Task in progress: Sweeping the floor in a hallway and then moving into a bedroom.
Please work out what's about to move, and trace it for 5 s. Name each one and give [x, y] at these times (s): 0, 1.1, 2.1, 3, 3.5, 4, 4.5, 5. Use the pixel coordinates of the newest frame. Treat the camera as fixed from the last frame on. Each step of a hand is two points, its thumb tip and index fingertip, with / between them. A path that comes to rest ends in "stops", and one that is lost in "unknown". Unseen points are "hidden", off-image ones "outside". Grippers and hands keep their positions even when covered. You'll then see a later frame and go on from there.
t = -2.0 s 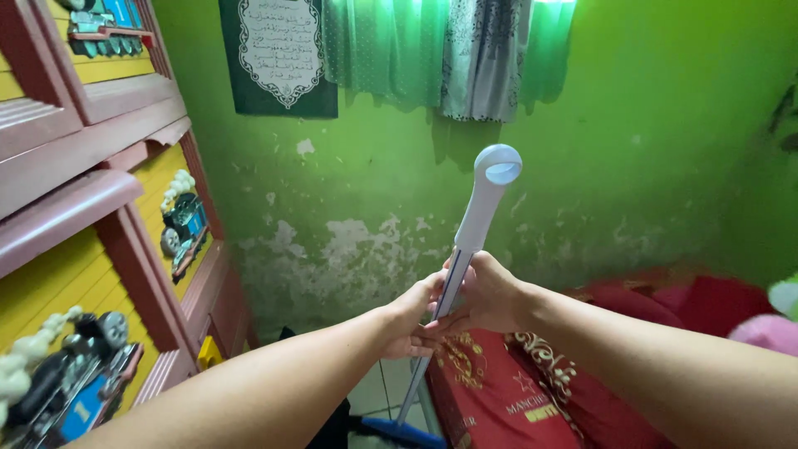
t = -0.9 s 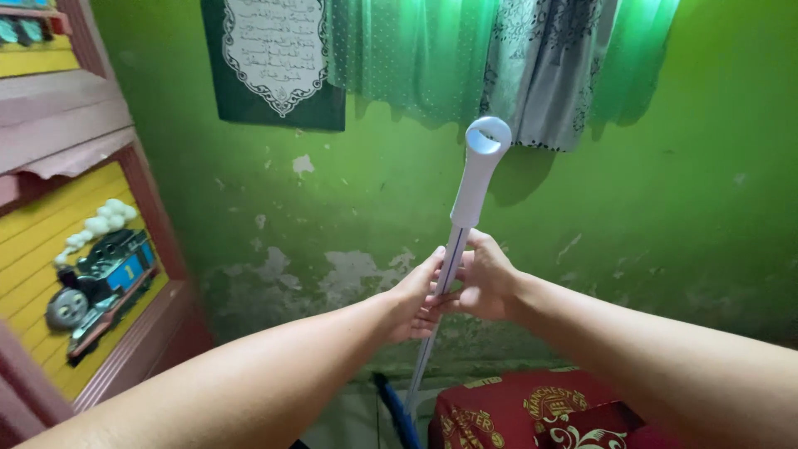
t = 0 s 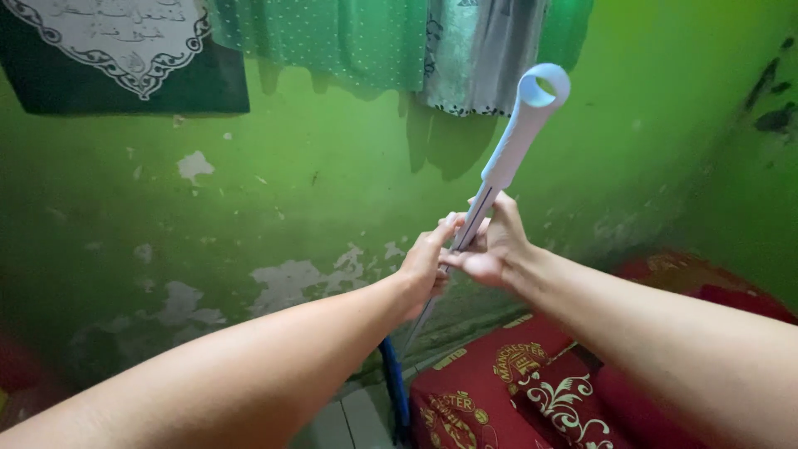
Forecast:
broom with pale handle and blue head: [456, 252] [473, 297] [509, 327] [525, 310] [479, 295] [399, 343] [355, 363] [461, 314]
left hand: [449, 216]/[459, 237] [474, 216]/[484, 244] [519, 295]/[503, 315] [463, 297]/[462, 311] [429, 302]/[431, 318] [360, 339]/[358, 359] [349, 349]/[345, 381] [475, 290]/[467, 326]
right hand: [477, 194]/[458, 216] [488, 242]/[470, 246] [500, 314]/[488, 300] [516, 303]/[521, 301] [463, 287]/[471, 290] [381, 330]/[383, 337] [346, 346]/[350, 360] [445, 289]/[447, 305]

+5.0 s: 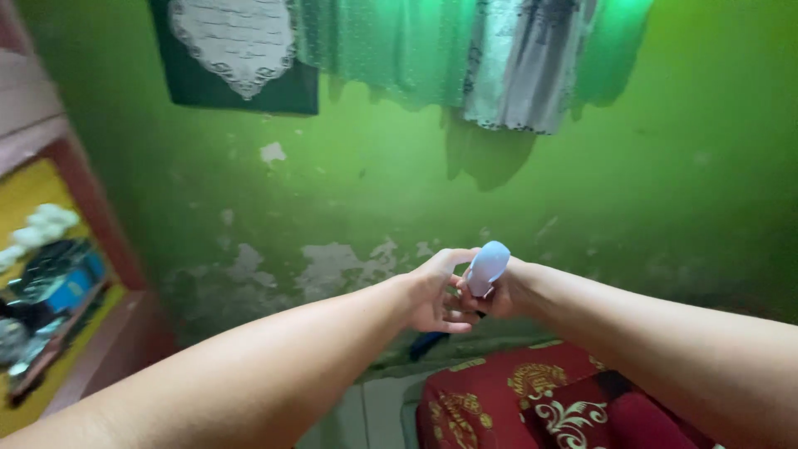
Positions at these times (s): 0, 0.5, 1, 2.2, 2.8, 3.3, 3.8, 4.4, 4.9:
broom with pale handle and blue head: [474, 284] [554, 306] [525, 301] [313, 296] [250, 271] [222, 256] [210, 267] [245, 258] [233, 227]
left hand: [480, 253]/[473, 288] [564, 264]/[547, 292] [524, 262]/[514, 299] [304, 276]/[317, 286] [228, 256]/[246, 267] [201, 241]/[221, 255] [185, 245]/[205, 276] [219, 243]/[230, 252] [205, 214]/[226, 234]
right hand: [463, 261]/[462, 274] [542, 283]/[529, 291] [505, 291]/[509, 299] [287, 293]/[283, 300] [228, 265]/[231, 267] [198, 255]/[200, 256] [199, 260]/[192, 270] [252, 235]/[241, 252] [224, 203]/[223, 219]

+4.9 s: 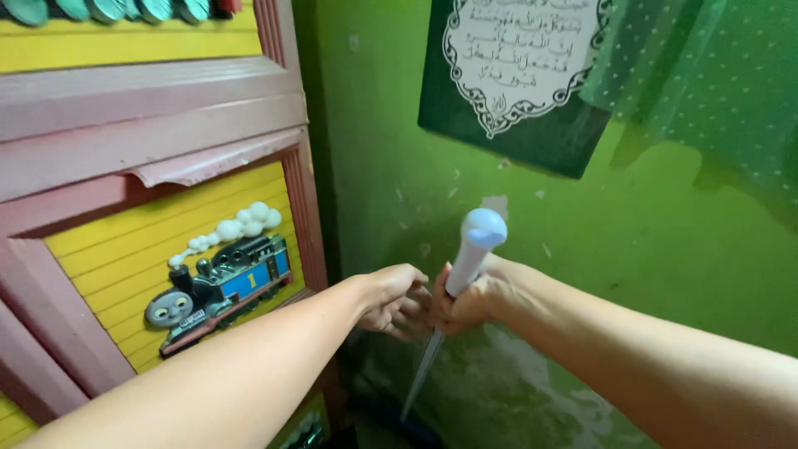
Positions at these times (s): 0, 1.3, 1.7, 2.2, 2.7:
broom with pale handle and blue head: [446, 312] [426, 327] [477, 375] outside outside
left hand: [424, 281]/[436, 307] [386, 300]/[409, 340] [437, 341]/[453, 381] [519, 424]/outside [480, 405]/outside
right hand: [450, 276]/[440, 298] [414, 313]/[410, 321] [461, 358]/[456, 367] [534, 445]/outside [508, 435]/outside

